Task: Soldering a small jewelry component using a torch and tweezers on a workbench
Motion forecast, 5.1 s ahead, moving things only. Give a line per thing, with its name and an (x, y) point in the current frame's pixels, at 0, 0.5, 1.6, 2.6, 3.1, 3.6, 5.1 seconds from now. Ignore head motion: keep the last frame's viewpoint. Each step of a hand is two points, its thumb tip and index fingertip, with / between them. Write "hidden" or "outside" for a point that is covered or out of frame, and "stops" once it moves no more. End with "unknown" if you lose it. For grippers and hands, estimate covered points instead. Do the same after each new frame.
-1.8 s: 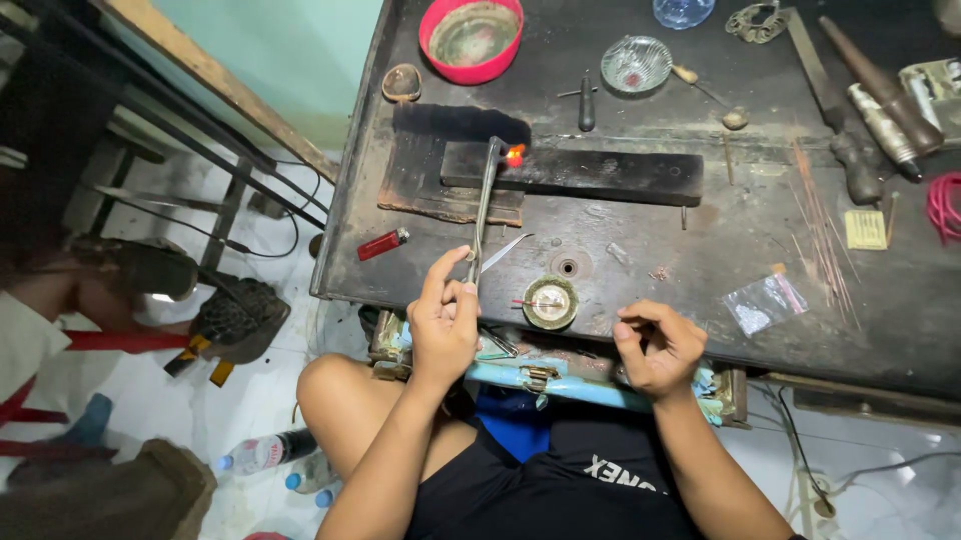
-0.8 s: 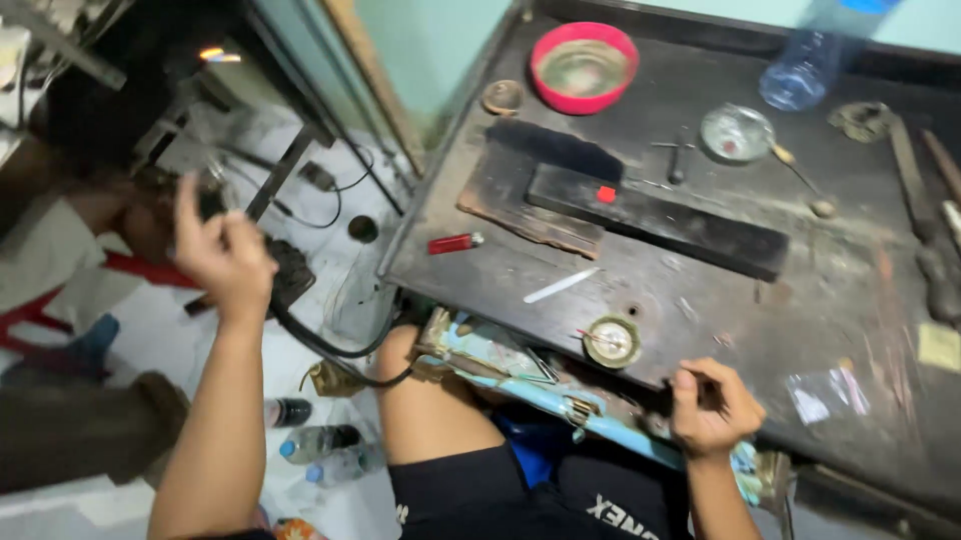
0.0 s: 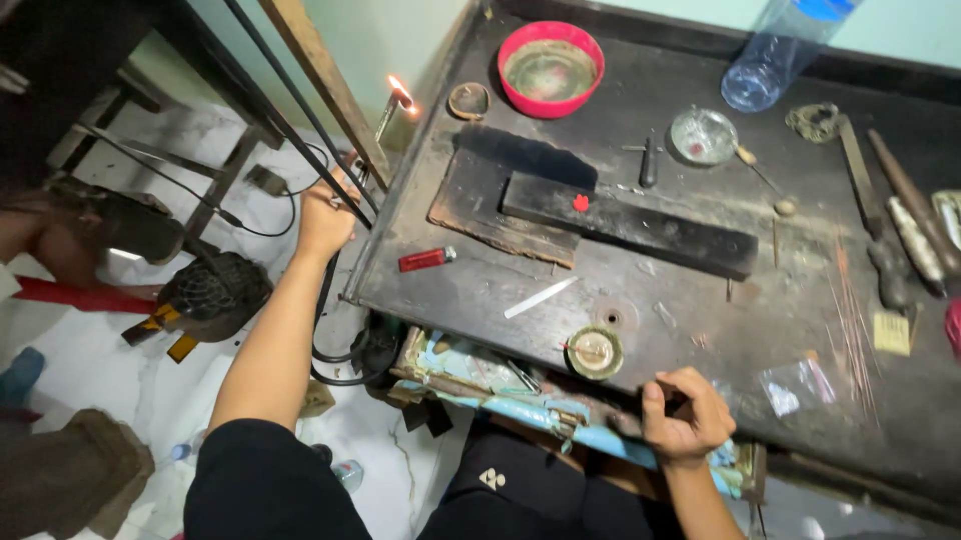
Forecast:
metal gas torch: (368, 153) (388, 167) hidden hidden hidden hidden hidden
metal tweezers: (539, 297) (539, 297) (574, 212) (551, 208) (545, 211) (546, 211) (646, 341)
small dark beaded jewelry piece: (581, 202) (581, 202) (581, 202) (585, 205) (581, 206) (582, 208) (686, 327)
light blue tool drawer: (563, 413) (565, 413) (566, 463) stops
left hand: (347, 197)/(357, 151) (384, 208)/(374, 183) (554, 237)/(563, 225) (540, 206)/(550, 205) (540, 208)/(547, 208) (541, 208)/(550, 208) (633, 364)/(634, 349)
right hand: (655, 385)/(663, 382) (604, 458)/(618, 447) (585, 441)/(592, 434) (635, 382)/(641, 390) (638, 381)/(643, 394) (638, 381)/(642, 395) (649, 367)/(629, 360)

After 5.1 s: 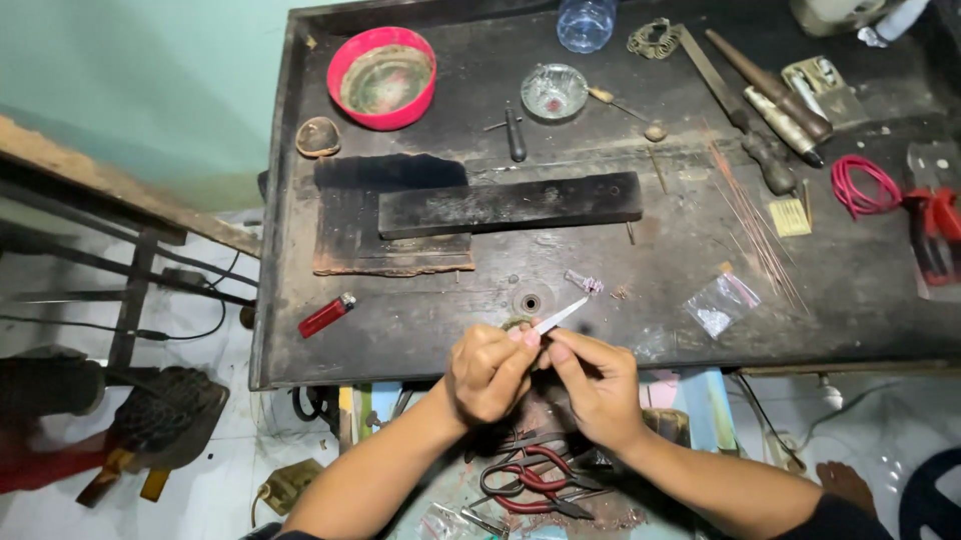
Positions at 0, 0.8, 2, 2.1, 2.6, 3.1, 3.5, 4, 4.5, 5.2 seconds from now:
metal tweezers: (556, 318) (570, 328) (492, 282) (489, 282) (487, 279) (484, 282) (477, 275) (481, 282) (484, 283) (490, 283)
small dark beaded jewelry piece: (593, 287) (601, 300) (520, 243) (516, 241) (492, 246) (494, 255) (513, 235) (510, 238) (513, 240) (520, 246)
left hand: (540, 351)/(532, 337) (550, 345)/(555, 348) (476, 301)/(479, 304) (472, 299)/(475, 302) (475, 292)/(487, 286) (468, 285)/(485, 292) (451, 290)/(461, 305) (455, 299)/(461, 324) (457, 297)/(463, 322) (460, 295)/(469, 312)
right hand: (555, 348)/(539, 346) (558, 338)/(548, 343) (580, 322)/(575, 325) (579, 324)/(579, 330) (586, 320)/(593, 336) (592, 318)/(597, 336) (592, 319)/(597, 340) (593, 321)/(596, 342) (592, 322)/(598, 344) (603, 314)/(607, 337)

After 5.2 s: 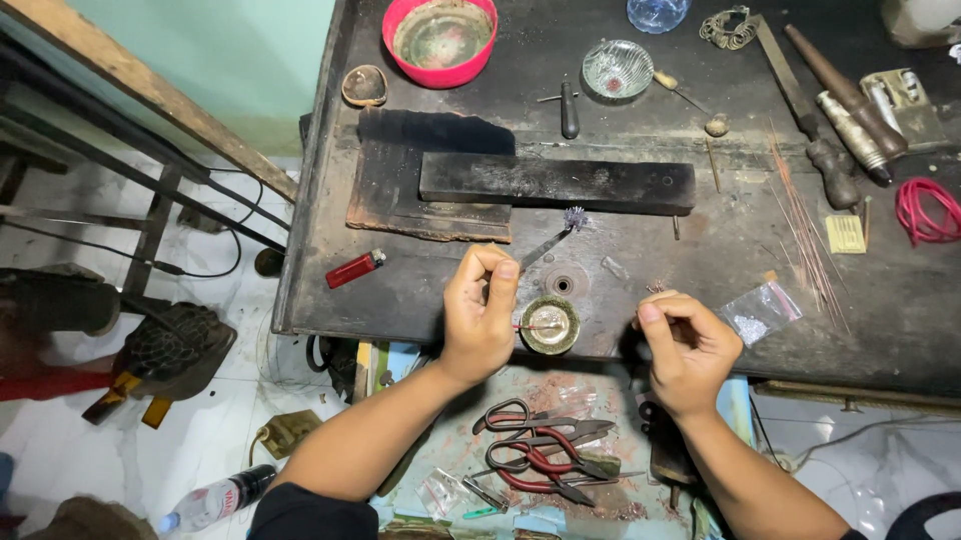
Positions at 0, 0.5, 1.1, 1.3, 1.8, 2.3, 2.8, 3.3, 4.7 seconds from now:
metal tweezers: (538, 252) (529, 246) (540, 253) (538, 252) (534, 257) (525, 257) (528, 252) (537, 254) (557, 269)
small dark beaded jewelry piece: (575, 218) (557, 211) (584, 217) (576, 213) (569, 213) (554, 206) (553, 201) (564, 208) (605, 240)
left hand: (506, 260)/(512, 280) (503, 251)/(517, 267) (511, 261)/(513, 279) (510, 269)/(510, 290) (509, 276)/(506, 304) (506, 280)/(501, 309) (517, 275)/(511, 303) (522, 276)/(514, 304) (527, 277)/(526, 298)

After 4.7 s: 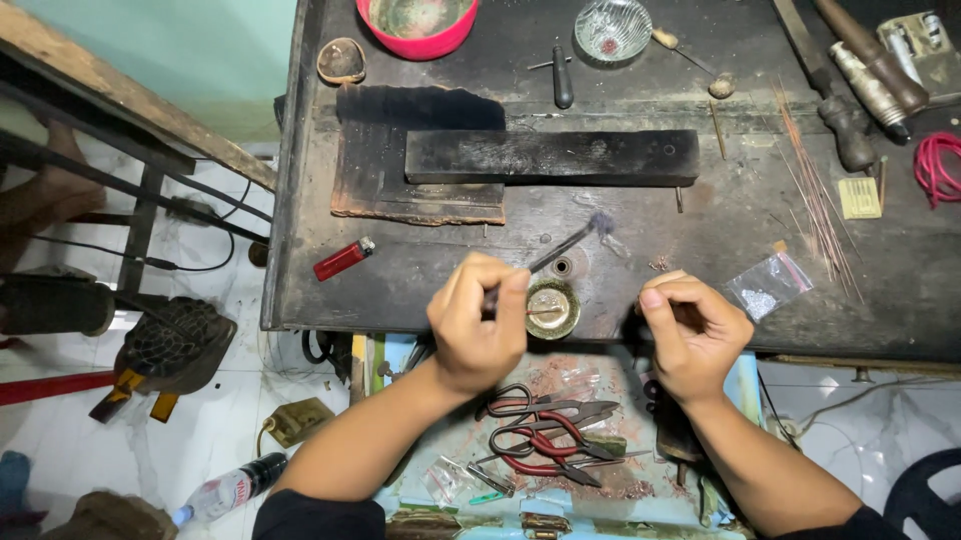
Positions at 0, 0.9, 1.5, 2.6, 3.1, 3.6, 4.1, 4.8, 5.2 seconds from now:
metal tweezers: (550, 256) (532, 276) (539, 308) (539, 311) (540, 312) (542, 312) (538, 313) (536, 253) (525, 254)
small dark beaded jewelry piece: (601, 224) (570, 315) (567, 361) (563, 365) (564, 366) (567, 366) (562, 368) (579, 251) (558, 238)
left hand: (518, 267)/(518, 288) (509, 253)/(525, 269) (519, 275)/(535, 291) (517, 278)/(536, 291) (519, 278)/(537, 291) (520, 280)/(539, 292) (516, 281)/(535, 294) (515, 243)/(515, 255) (511, 240)/(502, 258)
right hand: (645, 286)/(647, 309) (650, 287)/(652, 308) (644, 288)/(648, 311) (642, 291)/(646, 311) (641, 291)/(646, 313) (641, 290)/(646, 313) (638, 293)/(643, 315) (715, 264)/(695, 281) (695, 271)/(678, 290)

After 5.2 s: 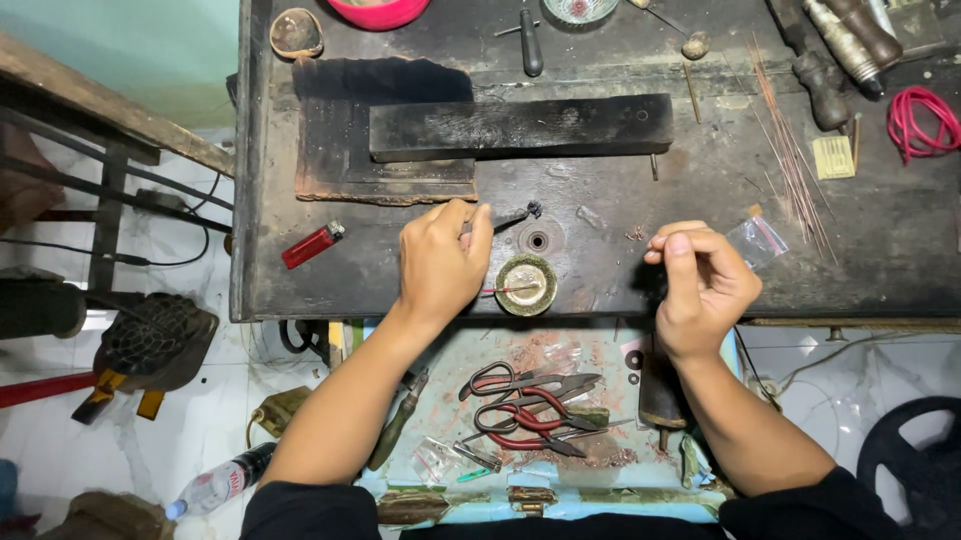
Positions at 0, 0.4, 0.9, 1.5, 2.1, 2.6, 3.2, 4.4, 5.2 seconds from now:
metal tweezers: (500, 226) (497, 223) (494, 205) (486, 207) (486, 210) (481, 226) stops
small copper beaded jewelry piece: (577, 8) (577, 8) (577, 8) (577, 8) hidden hidden (623, 233) (613, 228) (623, 249)
small green flux cup with brush: (526, 285) (526, 285) (526, 285) (526, 285) (526, 285) (526, 285) (526, 285) (570, 245) (617, 188)
dark iron shears: (526, 382) (526, 382) (526, 382) (526, 382) (526, 382) (526, 382) (526, 382) (530, 433) (530, 301)
left hand: (484, 212)/(477, 232) (485, 207)/(471, 230) (485, 213)/(465, 230) (468, 200)/(465, 222) (459, 194)/(448, 233) (445, 193)/(455, 202) (502, 397)/(507, 383) (494, 436)/(507, 413) (534, 353)/(532, 340)
right hand: (673, 234)/(656, 254) (666, 233)/(651, 255) (658, 227)/(644, 245) outside (608, 11)/outside unknown

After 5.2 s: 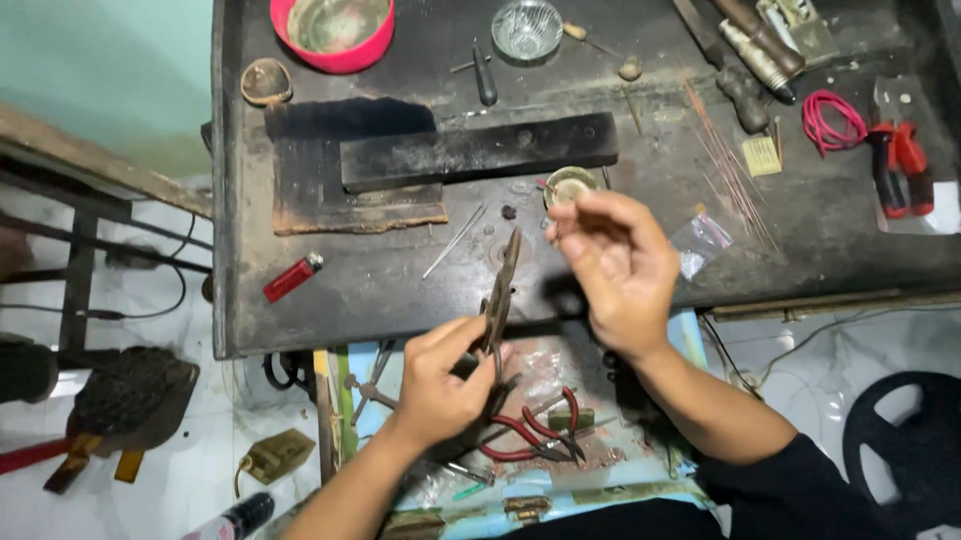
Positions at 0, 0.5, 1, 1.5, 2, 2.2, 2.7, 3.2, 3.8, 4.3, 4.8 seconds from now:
small copper beaded jewelry piece: (576, 243) (583, 257) (576, 262) stops
dark iron shears: (500, 300) (527, 310) stops
left hand: (507, 345)/(504, 333) (487, 354)/(486, 334) (487, 357)/(484, 337) (486, 361)/(483, 335) (481, 358)/(481, 333) (479, 359)/(481, 338) (484, 360)/(485, 335) (480, 357)/(483, 334) (482, 361)/(483, 337) (483, 357)/(481, 335) (485, 357)/(483, 343)
right hand: (570, 235)/(577, 202) (589, 268)/(599, 250) (583, 272)/(592, 255) (580, 275)/(590, 259) (576, 280)/(588, 264) (575, 281)/(588, 266) (578, 280)/(589, 267) (574, 285)/(584, 269) (575, 275)/(586, 262) (574, 275)/(590, 262) (568, 281)/(585, 270)

